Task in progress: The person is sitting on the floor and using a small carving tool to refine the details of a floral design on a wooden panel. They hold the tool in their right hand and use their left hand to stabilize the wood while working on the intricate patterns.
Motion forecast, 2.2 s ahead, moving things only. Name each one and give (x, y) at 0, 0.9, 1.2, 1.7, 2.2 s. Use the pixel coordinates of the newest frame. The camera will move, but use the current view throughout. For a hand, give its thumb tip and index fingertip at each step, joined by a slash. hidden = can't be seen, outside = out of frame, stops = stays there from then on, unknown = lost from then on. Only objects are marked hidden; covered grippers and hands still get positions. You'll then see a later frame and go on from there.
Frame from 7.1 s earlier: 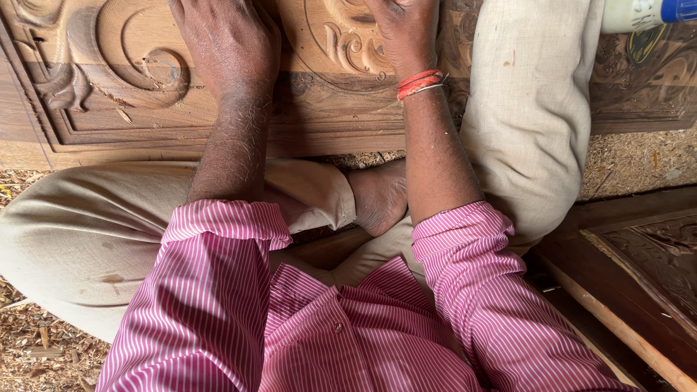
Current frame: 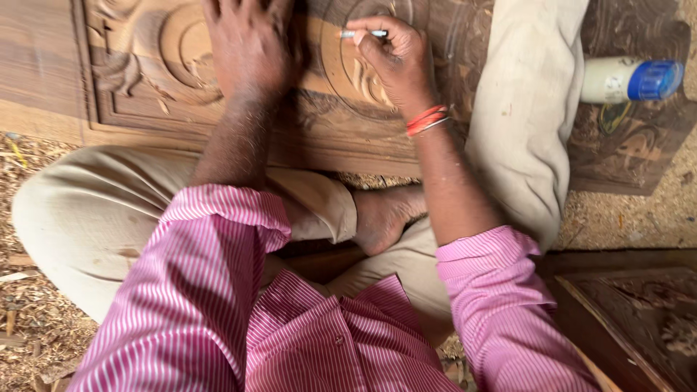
short white pencil: (363, 34) (353, 26) (356, 16) outside outside
right hand: (359, 34)/(355, 25) (349, 24)/(344, 19) (353, 16)/(348, 11) (363, 0)/outside outside

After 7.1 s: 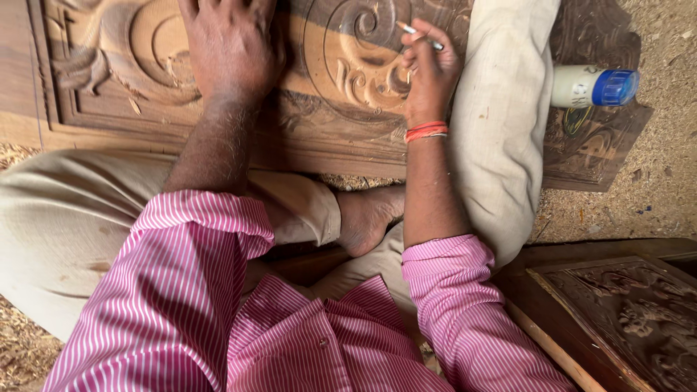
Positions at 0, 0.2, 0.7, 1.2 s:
short white pencil: (419, 35) (416, 37) (394, 29) (355, 28)
right hand: (421, 34)/(420, 21) (411, 35)/(411, 28) (391, 27)/(390, 20) (350, 27)/(348, 20)

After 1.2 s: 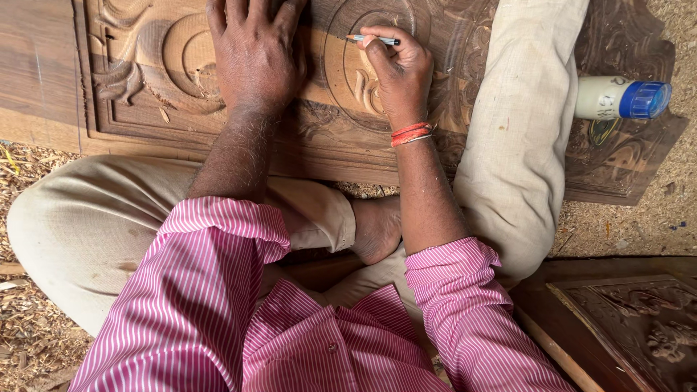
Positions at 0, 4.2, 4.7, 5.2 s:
short white pencil: (374, 39) (385, 83) (385, 85) (386, 68)
right hand: (369, 38)/(367, 32) (378, 85)/(378, 86) (377, 88)/(376, 87) (385, 66)/(380, 64)

